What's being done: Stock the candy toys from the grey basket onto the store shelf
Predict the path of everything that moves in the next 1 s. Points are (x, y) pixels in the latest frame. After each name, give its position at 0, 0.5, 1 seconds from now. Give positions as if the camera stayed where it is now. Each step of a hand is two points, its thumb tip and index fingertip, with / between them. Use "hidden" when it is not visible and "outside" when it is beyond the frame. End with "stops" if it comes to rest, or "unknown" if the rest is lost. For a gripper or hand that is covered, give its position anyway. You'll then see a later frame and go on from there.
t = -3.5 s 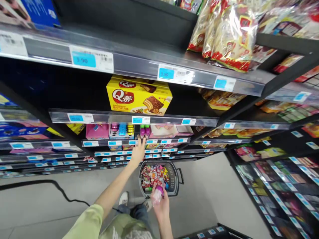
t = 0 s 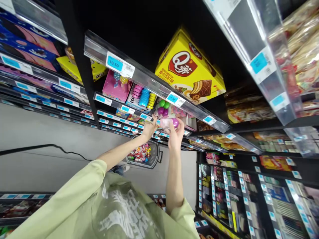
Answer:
purple-capped candy toy: (170, 123) (158, 110) (157, 111)
right hand: (171, 122)/(175, 119) (155, 108)/(161, 107) (155, 109)/(158, 106)

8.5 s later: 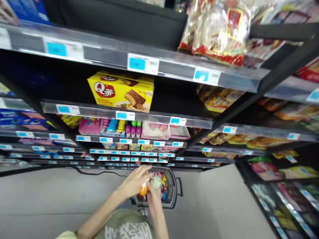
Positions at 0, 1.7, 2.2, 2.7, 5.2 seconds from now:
orange-capped candy toy: (144, 189) (105, 180) (103, 180) (111, 172) hidden
left hand: (139, 178)/(153, 168) (110, 182)/(115, 180) (108, 180)/(114, 177) (111, 176)/(118, 165) (139, 133)/(138, 125)

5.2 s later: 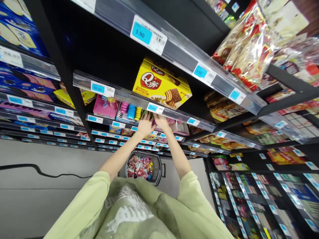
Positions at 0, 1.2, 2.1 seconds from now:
left hand: (156, 124)/(154, 116) (156, 153)/(160, 148) (132, 234)/(133, 222)
right hand: (154, 114)/(154, 111) (143, 203)/(141, 202) (153, 213)/(150, 210)

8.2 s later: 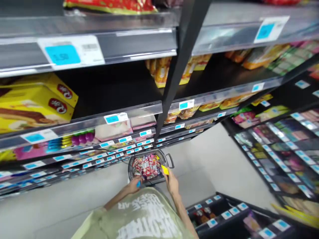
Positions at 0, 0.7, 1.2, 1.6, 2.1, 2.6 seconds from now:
yellow-lidded candy bottle: (165, 171) (151, 115) hidden hidden hidden hidden
blue-lidded candy bottle with handles: (139, 183) (128, 181) (124, 182) (125, 178) (123, 165) (135, 157)
left hand: (141, 191)/(142, 186) (132, 182)/(131, 181) (130, 180)/(127, 181) (127, 184)/(128, 176) (122, 164)/(123, 155) (128, 167)/(130, 154)
right hand: (165, 174)/(165, 168) (148, 118)/(153, 112) unknown

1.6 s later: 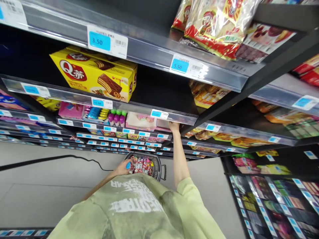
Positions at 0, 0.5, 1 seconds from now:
blue-lidded candy bottle with handles: (129, 166) (141, 153) (153, 150)
left hand: (128, 172)/(132, 166) (141, 151)/(142, 144) (148, 155)/(150, 145)
right hand: (169, 119)/(168, 115) (143, 160)/(147, 149) (157, 154)/(151, 154)

